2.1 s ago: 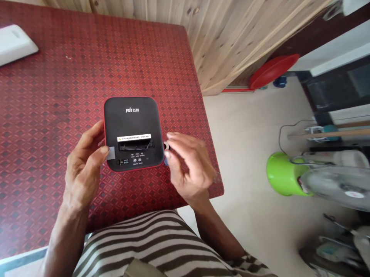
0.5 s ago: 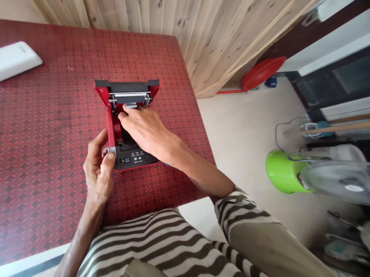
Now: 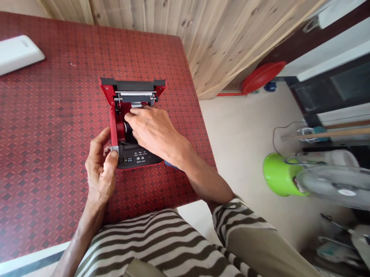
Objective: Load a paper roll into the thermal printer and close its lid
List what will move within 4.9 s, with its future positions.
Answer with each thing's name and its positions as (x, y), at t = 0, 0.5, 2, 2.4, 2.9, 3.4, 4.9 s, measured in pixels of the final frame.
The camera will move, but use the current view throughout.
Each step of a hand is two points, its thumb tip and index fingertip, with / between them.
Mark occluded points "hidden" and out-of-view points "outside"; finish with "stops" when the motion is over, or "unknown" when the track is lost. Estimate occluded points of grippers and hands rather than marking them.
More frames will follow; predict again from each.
black paper roll with white end: (131, 129) (129, 124) (165, 119) stops
black paper roll with white end: hidden hidden (163, 143) (180, 159) (131, 130) (131, 129) hidden
left hand: (116, 149)/(112, 128) (116, 148)/(111, 128) (114, 149)/(108, 128) (116, 149)/(111, 128) (116, 150)/(111, 129) (116, 150)/(110, 129) (121, 134)/(113, 114)
right hand: (135, 120)/(128, 124) (134, 121)/(123, 120) (163, 149)/(160, 141) (172, 165)/(174, 150) (135, 122)/(130, 126) (133, 123)/(126, 128) (144, 147)/(138, 151)

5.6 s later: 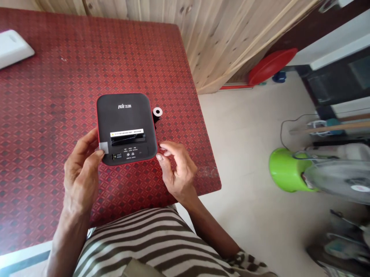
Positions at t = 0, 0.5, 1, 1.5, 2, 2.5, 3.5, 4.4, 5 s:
black paper roll with white end: (157, 114) (157, 114) (157, 114) (157, 114) (157, 114) (157, 114) (181, 112) (123, 123) (123, 122)
black paper roll with white end: hidden hidden (127, 126) (121, 124) (118, 125) (164, 146) hidden hidden hidden
right hand: (161, 155)/(157, 147) (160, 155)/(154, 147) (163, 142)/(157, 138) (120, 119)/(120, 125) (124, 125)/(118, 122) (163, 151)/(161, 143) (166, 121)/(163, 105) (126, 116)/(120, 124) (130, 151)/(122, 146)

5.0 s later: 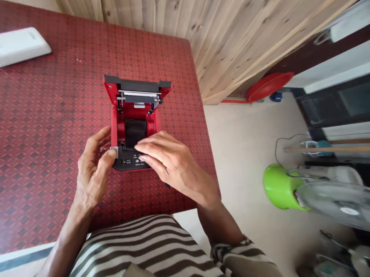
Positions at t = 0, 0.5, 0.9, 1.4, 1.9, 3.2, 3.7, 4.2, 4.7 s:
black paper roll with white end: (136, 128) (139, 128) hidden hidden hidden (132, 132) (130, 127) (187, 104) (164, 116)
right hand: (140, 157)/(132, 152) (143, 152)/(134, 155) (145, 157)/(138, 158) (143, 154)/(139, 155) (171, 149)/(168, 143) (129, 127)/(125, 128) (134, 127)/(127, 127) (174, 107)/(181, 101) (155, 120)/(164, 113)

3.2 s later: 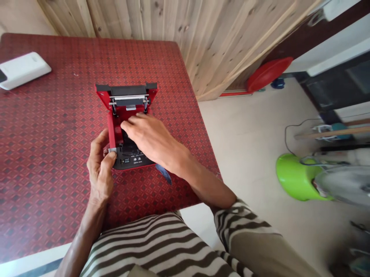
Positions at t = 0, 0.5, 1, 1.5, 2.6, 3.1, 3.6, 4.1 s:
black paper roll with white end: (128, 134) (127, 130) (175, 102) (158, 117) stops
black paper roll with white end: (163, 149) (163, 149) (163, 149) (163, 149) (127, 134) (128, 130) (129, 134) (130, 136)
right hand: (125, 130)/(123, 132) (131, 130)/(124, 131) (164, 107)/(171, 100) (151, 122)/(159, 114) (128, 129)/(125, 133) (132, 129)/(125, 132) (131, 150)/(131, 155) (137, 150)/(129, 155)

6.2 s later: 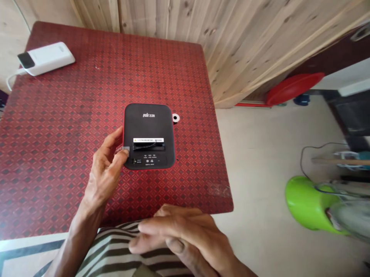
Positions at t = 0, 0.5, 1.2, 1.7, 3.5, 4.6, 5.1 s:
black paper roll with white end: (175, 119) (175, 119) (175, 119) (175, 119) (173, 119) (141, 127) (142, 128)
black paper roll with white end: hidden (147, 134) (142, 131) (208, 145) (181, 148) stops
left hand: (129, 148)/(125, 128) (129, 147)/(128, 129) (152, 170)/(129, 127) (150, 170)/(131, 128) unknown
right hand: (167, 255)/(137, 224) (166, 167)/(148, 157) (146, 132)/(141, 131) (193, 150)/(199, 139) (168, 127)/(170, 115) (147, 126)/(139, 127) (150, 127)/(138, 128)

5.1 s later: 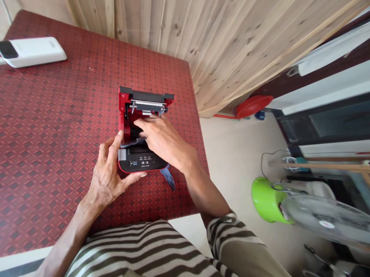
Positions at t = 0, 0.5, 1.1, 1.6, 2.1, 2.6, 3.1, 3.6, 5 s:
black paper roll with white end: (138, 131) (145, 133) (147, 143) hidden hidden hidden (149, 134) (135, 132) (169, 121)
left hand: (145, 172)/(122, 131) (125, 161)/(112, 112) (130, 117)/(120, 104) (131, 136)/(126, 118) (124, 150)/(118, 130) (123, 149)/(121, 130) (120, 149)/(118, 131) (131, 155)/(119, 130) (128, 153)/(119, 128)
right hand: (145, 130)/(133, 131) (145, 157)/(138, 159) (150, 160)/(140, 161) (150, 157)/(143, 158) (179, 165)/(174, 159) (177, 158)/(172, 155) (175, 145)/(170, 142) (135, 124)/(129, 128) (164, 124)/(171, 119)

